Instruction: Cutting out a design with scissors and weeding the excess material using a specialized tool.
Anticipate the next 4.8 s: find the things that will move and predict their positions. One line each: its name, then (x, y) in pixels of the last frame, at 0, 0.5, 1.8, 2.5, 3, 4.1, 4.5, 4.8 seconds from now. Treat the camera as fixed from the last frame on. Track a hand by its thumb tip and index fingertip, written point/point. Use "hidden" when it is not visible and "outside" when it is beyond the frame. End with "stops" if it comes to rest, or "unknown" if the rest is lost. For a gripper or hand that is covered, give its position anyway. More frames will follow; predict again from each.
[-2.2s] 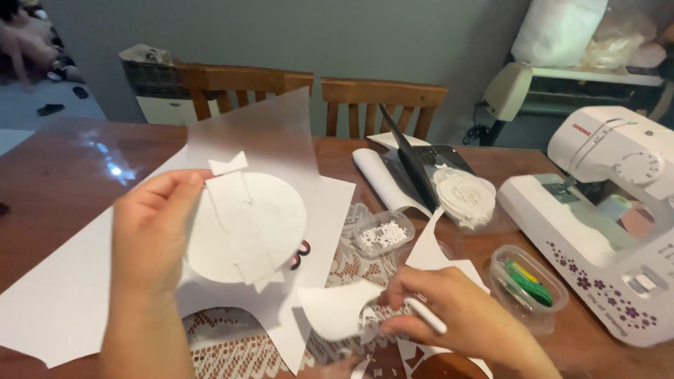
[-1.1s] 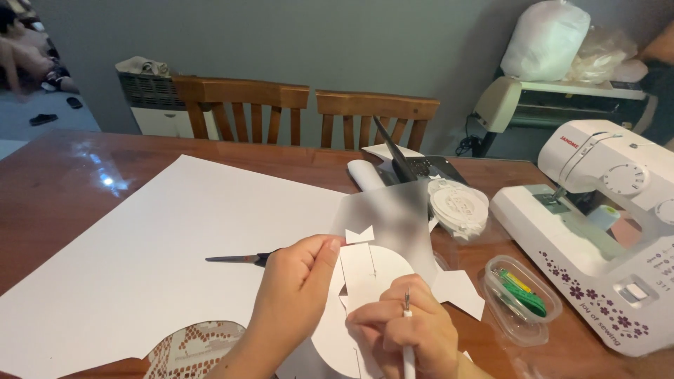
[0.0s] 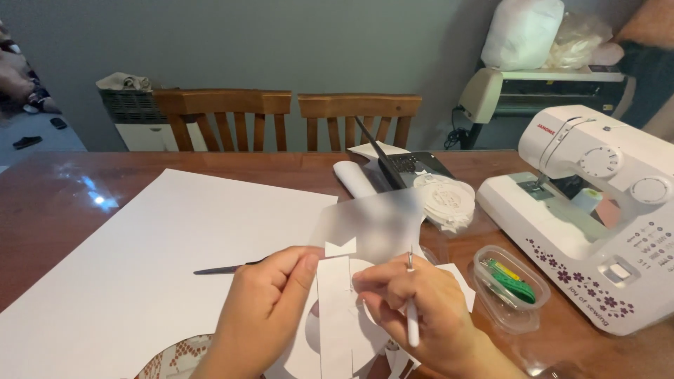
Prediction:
clear backing sheet with white ring-and-banner design: (341, 300) (336, 302) (278, 272) (272, 273) (295, 298) (331, 297) (338, 294) (341, 287)
white-handled weeding tool: (412, 308) (401, 322) (395, 344) (408, 300) (402, 296) (441, 257) (445, 253) (448, 253)
left hand: (310, 260)/(330, 265) (306, 254)/(325, 269) (223, 219)/(253, 227) (219, 222)/(248, 225) (257, 243)/(283, 251) (290, 239)/(318, 250) (329, 284)/(311, 208) (336, 278)/(329, 231)
right hand: (367, 296)/(400, 307) (384, 329)/(387, 325) (355, 364)/(396, 357) (362, 293)/(396, 297) (368, 292)/(395, 289) (393, 256)/(428, 258) (399, 250)/(431, 250) (401, 252)/(434, 249)

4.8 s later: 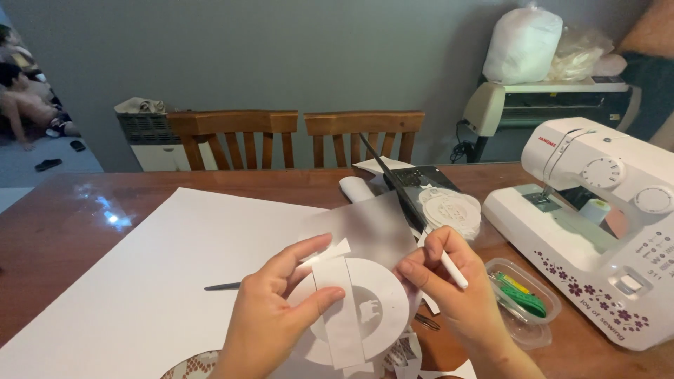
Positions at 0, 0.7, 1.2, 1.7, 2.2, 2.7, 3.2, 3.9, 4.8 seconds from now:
clear backing sheet with white ring-and-banner design: (345, 300) (359, 292) (377, 284) (378, 292) (376, 294) (375, 294) (369, 286) (372, 294) (355, 290)
white-handled weeding tool: (450, 265) (470, 263) (510, 306) (465, 315) (461, 313) (474, 313) (408, 336) (390, 350) (445, 243)
left hand: (340, 291)/(333, 245) (345, 289)/(336, 256) (361, 303)/(360, 290) (370, 311)/(373, 304) (366, 314)/(373, 307) (369, 315)/(369, 303) (360, 301)/(363, 297) (357, 325)/(365, 274) (318, 265)/(277, 196)
right hand: (404, 265)/(435, 262) (414, 261)/(445, 261) (462, 299)/(441, 278) (413, 321)/(403, 305) (412, 324)/(403, 309) (430, 324)/(416, 315) (380, 310)/(382, 295) (375, 316)/(377, 317) (415, 251)/(423, 275)

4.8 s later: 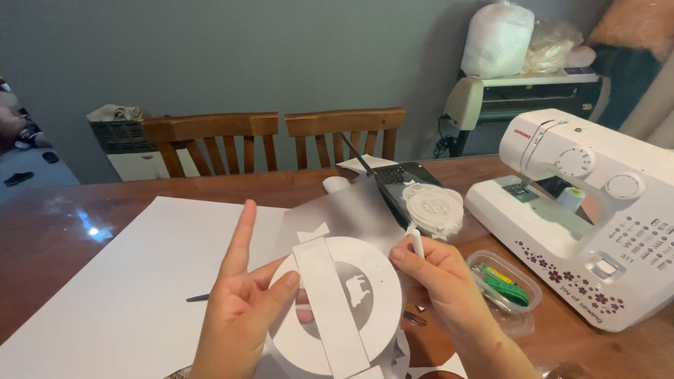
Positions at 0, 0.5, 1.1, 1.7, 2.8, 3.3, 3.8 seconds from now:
clear backing sheet with white ring-and-banner design: (335, 295) (331, 284) (331, 265) (323, 262) (284, 250) (278, 248) (309, 261)
white-handled weeding tool: (417, 244) (423, 242) (425, 239) (407, 237) (338, 314) (349, 327) (349, 327)
black tweezers: (414, 318) (414, 318) (414, 318) (414, 318) hidden (388, 298) (416, 240)
left hand: (294, 273)/(250, 203) (301, 284)/(256, 207) (303, 282)/(264, 220) (297, 283)/(270, 228) (275, 270)/(212, 206) (267, 273)/(202, 205) (294, 283)/(238, 212)
right hand: (395, 251)/(403, 274) (398, 248)/(404, 271) (404, 242)/(409, 263) (397, 242)/(398, 263) (344, 319)/(352, 320) (411, 319)/(406, 314) (399, 238)/(414, 251)

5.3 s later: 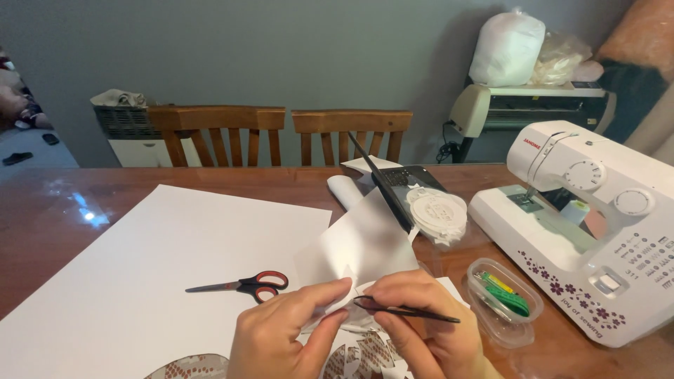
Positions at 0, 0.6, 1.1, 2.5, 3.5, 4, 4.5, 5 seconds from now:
clear backing sheet with white ring-and-banner design: (353, 282) (351, 291) (282, 249) (343, 279) (358, 285) (353, 285) (343, 286) (304, 270)
black tweezers: (406, 311) (395, 326) (384, 234) (399, 301) (406, 320) (404, 323) (399, 331) (373, 241)
left hand: (344, 312)/(344, 283) (342, 316)/(345, 267) (276, 271)/(257, 217) (338, 297)/(328, 268) (343, 304)/(345, 298) (345, 311)/(341, 284) (334, 309)/(327, 252) (289, 277)/(296, 225)
right hand: (383, 316)/(381, 298) (367, 326)/(366, 310) (374, 243)/(370, 236) (376, 302)/(372, 282) (381, 324)/(383, 307) (380, 324)/(380, 311) (374, 330)/(373, 316) (370, 253)/(358, 246)

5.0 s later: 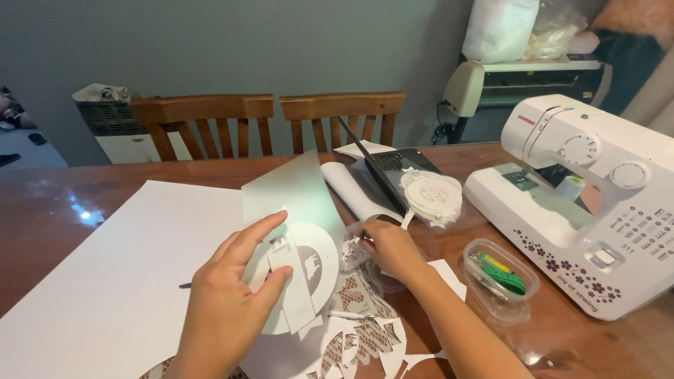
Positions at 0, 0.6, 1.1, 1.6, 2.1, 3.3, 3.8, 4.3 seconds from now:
clear backing sheet with white ring-and-banner design: (295, 263) (316, 283) (322, 283) (309, 259) (314, 258) (336, 260) (340, 263) (342, 271)
black tweezers: (369, 228) (430, 249) (425, 246) (403, 257) (388, 271) (418, 282) (441, 270) (441, 284)
left hand: (280, 272)/(285, 217) (309, 285)/(308, 256) (312, 283)/(304, 244) (297, 268)/(279, 238) (314, 280)/(291, 234) (343, 293)/(327, 270) (343, 297)/(327, 270) (340, 297)/(321, 262)
right hand: (366, 241)/(354, 234) (404, 252)/(407, 236) (404, 255)/(402, 244) (396, 264)/(386, 256) (375, 283)/(368, 269) (390, 280)/(395, 262) (411, 266)/(418, 257) (410, 282)/(417, 271)

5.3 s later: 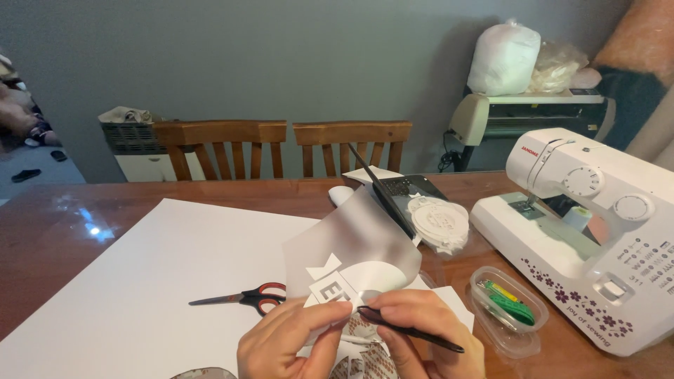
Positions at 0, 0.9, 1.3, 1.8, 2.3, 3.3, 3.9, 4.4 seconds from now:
clear backing sheet with white ring-and-banner design: (353, 284) (355, 295) (355, 295) (353, 294) (353, 294) (355, 299) (346, 310) (288, 280)
black tweezers: (411, 331) (395, 343) (393, 338) (392, 337) (392, 338) (397, 338) (411, 321) (380, 241)
left hand: (341, 311)/(347, 308) (343, 330)/(351, 311) (343, 331)/(352, 311) (340, 329)/(350, 309) (339, 331)/(350, 311) (347, 331)/(354, 314) (337, 325)/(339, 291) (277, 301)/(279, 270)
right hand: (381, 323)/(384, 311) (366, 333)/(363, 329) (371, 332)/(366, 328) (366, 335)/(365, 326) (366, 337)/(365, 326) (370, 333)/(370, 333) (390, 324)/(389, 314) (373, 251)/(370, 248)

